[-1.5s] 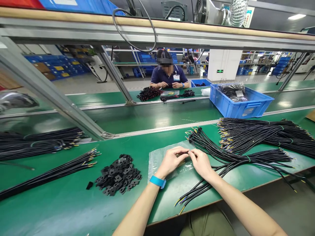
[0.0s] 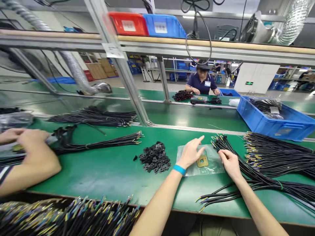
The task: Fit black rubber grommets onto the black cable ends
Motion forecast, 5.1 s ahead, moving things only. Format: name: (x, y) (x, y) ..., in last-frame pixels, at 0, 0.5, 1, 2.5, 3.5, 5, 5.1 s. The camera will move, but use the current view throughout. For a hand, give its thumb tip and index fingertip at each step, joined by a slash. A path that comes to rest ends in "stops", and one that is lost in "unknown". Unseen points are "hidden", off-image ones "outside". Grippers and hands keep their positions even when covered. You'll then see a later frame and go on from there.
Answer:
black cable: hidden (260, 186) (264, 184) (264, 182) stops
black rubber grommet: hidden hidden hidden (205, 149) (206, 150) (212, 153) (212, 153)
left hand: (204, 148)/(205, 137) (164, 142)/(164, 143) (167, 139)/(167, 137) (205, 147)/(206, 145) (207, 149)/(208, 148) (212, 154)/(213, 146) (212, 155)/(214, 146)
right hand: (220, 151)/(218, 153) (219, 153)/(219, 148) (212, 161)/(210, 164) (213, 154)/(209, 159) stops

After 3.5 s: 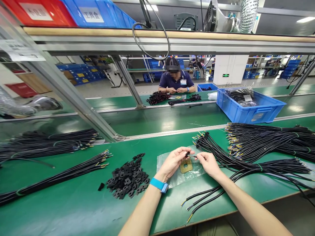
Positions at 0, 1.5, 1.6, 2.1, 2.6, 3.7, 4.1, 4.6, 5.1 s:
black cable: hidden hidden hidden hidden hidden (241, 174) (242, 174) (247, 172) (249, 172)
black rubber grommet: (188, 154) (195, 155) (195, 155) (196, 157) (196, 153) hidden hidden hidden hidden
left hand: (188, 153)/(190, 150) (194, 157)/(195, 147) (194, 157)/(196, 148) (195, 157)/(195, 145) (194, 154)/(193, 144) (142, 155)/(143, 156) (147, 153)/(146, 152) (155, 152)/(157, 152) (155, 151)/(156, 151)
right hand: (197, 154)/(194, 161) (196, 154)/(194, 161) (196, 154)/(194, 162) (198, 156)/(196, 162) (198, 154)/(196, 156) (208, 140)/(209, 138) (193, 199)/(195, 198) (195, 162)/(192, 162) (196, 167)/(196, 172)

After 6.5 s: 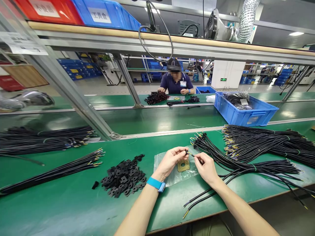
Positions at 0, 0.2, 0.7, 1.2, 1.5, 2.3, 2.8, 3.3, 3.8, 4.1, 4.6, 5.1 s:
black cable: hidden hidden hidden hidden hidden hidden (237, 173) (237, 173) (237, 173) (239, 171) (243, 171) (244, 170)
black rubber grommet: (187, 152) (186, 152) (189, 156) (191, 158) (192, 161) (192, 160) (192, 157) (191, 156) hidden hidden hidden hidden
left hand: (187, 152)/(188, 150) (187, 153)/(188, 150) (190, 158)/(190, 154) (193, 161)/(192, 159) (194, 164)/(194, 165) (194, 163)/(192, 162) (192, 157)/(192, 156) (191, 159)/(192, 150) (175, 145)/(177, 148) (164, 143)/(167, 145) (104, 179)/(104, 180) (100, 175)/(93, 181)
right hand: (196, 158)/(194, 160) (196, 159)/(193, 161) (195, 159)/(192, 160) (195, 160)/(193, 165) (194, 161)/(192, 169) (195, 161)/(193, 169) (195, 159)/(191, 161) (194, 158)/(191, 161) (204, 139)/(205, 138) (193, 184)/(193, 178) (194, 168)/(191, 168) (192, 165)/(192, 167)

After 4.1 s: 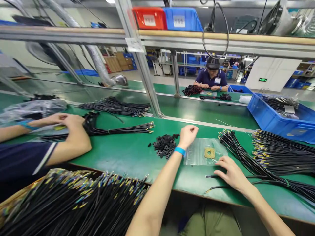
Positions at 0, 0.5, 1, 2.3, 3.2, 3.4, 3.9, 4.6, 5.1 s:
black cable: (266, 178) (272, 180) stops
black rubber grommet: (150, 145) (150, 143) (150, 141) (216, 142) (216, 142) (216, 142) (217, 142) (220, 147) (219, 146)
left hand: (197, 129)/(198, 131) (153, 142)/(152, 143) (151, 139)/(147, 141) (215, 141)/(215, 140) (215, 142)/(216, 140) (215, 142)/(216, 141) (215, 143)/(215, 141) (217, 148)/(219, 147) (217, 146)/(214, 133)
right hand: (215, 172)/(215, 166) (218, 158)/(215, 158) (216, 156)/(214, 158) (221, 148)/(217, 149) (221, 148)/(217, 150) (222, 148)/(218, 149) (223, 148)/(218, 148) (220, 149)/(216, 153) (221, 149)/(219, 149)

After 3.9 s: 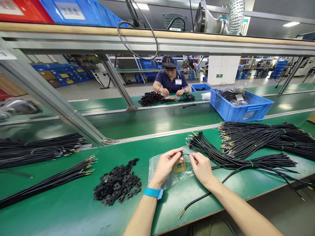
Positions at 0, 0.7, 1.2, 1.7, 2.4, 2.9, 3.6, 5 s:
black cable: (235, 171) (235, 171) (235, 171) (235, 171) (235, 171) (235, 171) (241, 169) (240, 167)
black rubber grommet: (182, 153) (187, 157) (186, 156) (189, 162) (188, 159) hidden hidden hidden
black rubber grommet: hidden hidden hidden hidden hidden hidden (140, 190) (182, 157)
left hand: (182, 153)/(183, 150) (186, 158)/(189, 155) (185, 156)/(180, 141) (187, 162)/(182, 142) (190, 160)/(187, 145) (173, 155)/(174, 147) (137, 196)/(136, 194) (182, 159)/(182, 154)
right hand: (192, 156)/(189, 157) (191, 157)/(188, 162) (191, 157)/(190, 157) (192, 159)/(192, 167) (192, 158)/(190, 163) (195, 145)/(196, 145) (189, 163)/(187, 165) (188, 161)/(186, 166)

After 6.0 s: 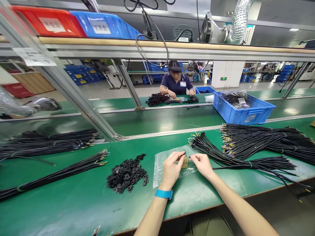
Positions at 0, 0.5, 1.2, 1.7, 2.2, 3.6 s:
black rubber grommet: (185, 153) (184, 155) (185, 153) (184, 155) (187, 158) (192, 163)
left hand: (185, 156)/(186, 154) (185, 157)/(187, 156) (184, 155)/(185, 154) (185, 157)/(184, 152) (186, 160)/(184, 150) (192, 165)/(194, 164)
right hand: (191, 157)/(189, 162) (191, 155)/(191, 161) (190, 157)/(189, 160) (191, 158)/(190, 159) (190, 159)/(189, 164) (193, 163)/(193, 171)

